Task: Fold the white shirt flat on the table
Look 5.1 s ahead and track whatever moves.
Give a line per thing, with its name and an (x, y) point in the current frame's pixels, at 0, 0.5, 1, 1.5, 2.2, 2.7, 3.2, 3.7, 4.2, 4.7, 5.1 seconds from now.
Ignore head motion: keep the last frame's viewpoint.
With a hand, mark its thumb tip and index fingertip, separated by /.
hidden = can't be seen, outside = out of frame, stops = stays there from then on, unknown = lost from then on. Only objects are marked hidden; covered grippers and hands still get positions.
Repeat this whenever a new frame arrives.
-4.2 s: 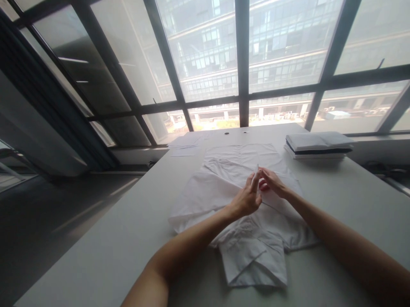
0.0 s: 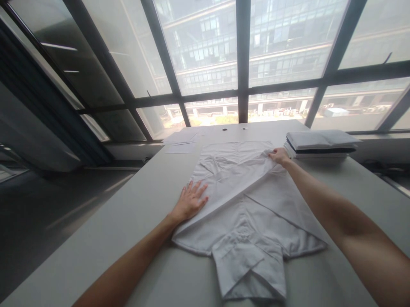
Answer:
left hand: (207, 198)/(207, 186) (205, 198)/(210, 188) (208, 219)/(215, 204) (206, 217)/(214, 202) (202, 163)/(201, 161) unknown
right hand: (266, 153)/(270, 154) (250, 164)/(250, 160) (247, 166)/(248, 158) (279, 153)/(275, 149) (280, 166)/(275, 164) (282, 164)/(276, 170) (281, 167)/(279, 174) (279, 168)/(276, 170) (274, 199)/(269, 195) (276, 196)/(272, 187) (285, 189)/(286, 180)

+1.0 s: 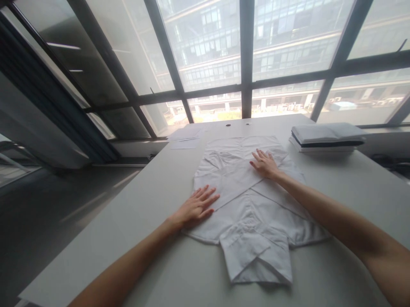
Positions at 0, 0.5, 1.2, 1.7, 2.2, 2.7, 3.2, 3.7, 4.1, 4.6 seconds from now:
left hand: (214, 211)/(220, 197) (212, 209)/(219, 195) (206, 158)/(206, 156) unknown
right hand: (251, 161)/(253, 153) (284, 147)/(280, 144) (285, 160)/(280, 158) (287, 158)/(281, 164) (286, 160)/(284, 168) (284, 162)/(281, 164) (279, 191)/(274, 188) (281, 189)/(276, 180) (290, 183)/(291, 174) (277, 195)/(270, 184)

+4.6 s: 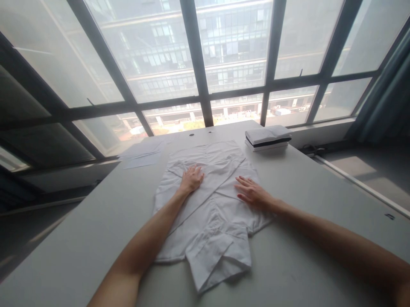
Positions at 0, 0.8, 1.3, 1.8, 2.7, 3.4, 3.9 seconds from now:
left hand: (203, 174)/(201, 168) (218, 185)/(219, 175) unknown
right hand: (239, 194)/(233, 186) (238, 197)/(232, 188) (239, 182)/(235, 175) (233, 158)/(236, 156) (231, 154)/(233, 155) (227, 163)/(229, 163) (222, 170)/(223, 161)

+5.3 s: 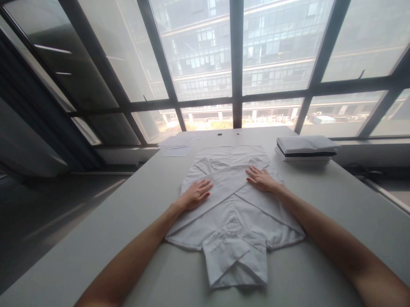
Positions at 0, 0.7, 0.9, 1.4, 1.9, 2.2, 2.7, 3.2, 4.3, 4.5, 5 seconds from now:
left hand: (209, 193)/(213, 185) (210, 194)/(214, 185) (210, 193)/(214, 185) (209, 192)/(213, 185) (192, 180)/(191, 175) (202, 185)/(204, 180) (207, 191)/(209, 183) (209, 193)/(210, 182) (213, 198)/(216, 186) stops
right hand: (247, 179)/(246, 171) (250, 174)/(253, 167) (250, 174)/(252, 167) unknown

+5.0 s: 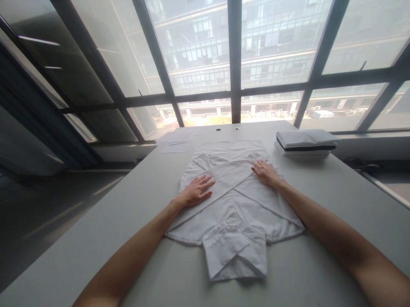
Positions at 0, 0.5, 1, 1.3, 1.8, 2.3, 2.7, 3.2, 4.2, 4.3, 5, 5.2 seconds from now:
left hand: (211, 192)/(215, 182) (177, 171)/(184, 169) (188, 182)/(198, 189) (193, 190)/(201, 197) (193, 196)/(201, 201) (200, 257)/(218, 230) (208, 259)/(219, 243) (209, 234)/(203, 232) (229, 253)/(242, 224) (229, 254)/(242, 223) (228, 244)/(242, 225) (228, 237)/(240, 225)
right hand: (252, 168)/(253, 162) (253, 168)/(253, 162) (253, 168)/(253, 163) (253, 168)/(252, 163) (250, 183)/(245, 178) (259, 216)/(254, 218) (271, 244)/(252, 236) (262, 233)/(267, 241) (255, 255)/(241, 223) (255, 256)/(241, 224) (256, 229)/(249, 228) (260, 220)/(253, 217)

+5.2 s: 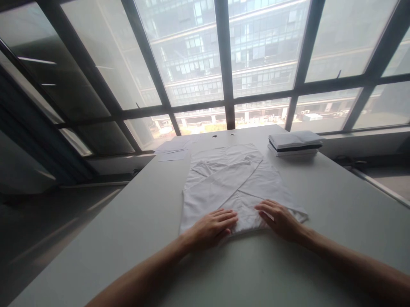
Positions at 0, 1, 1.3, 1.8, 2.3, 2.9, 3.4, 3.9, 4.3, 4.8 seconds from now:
left hand: (231, 232)/(242, 221) (228, 228)/(238, 216) (219, 208)/(225, 198) (233, 242)/(245, 226) (232, 235)/(244, 221) (233, 238)/(246, 225) (234, 238)/(246, 226) (234, 240)/(247, 226) (235, 246)/(246, 224) (202, 196)/(206, 190)
right hand: (260, 214)/(253, 212) (264, 212)/(257, 211) (258, 230)/(249, 227) (257, 239)/(243, 217) (259, 241)/(246, 213) (256, 234)/(247, 233) (257, 232)/(261, 238) (255, 232)/(247, 231) (256, 234)/(246, 230) (258, 239)/(246, 231)

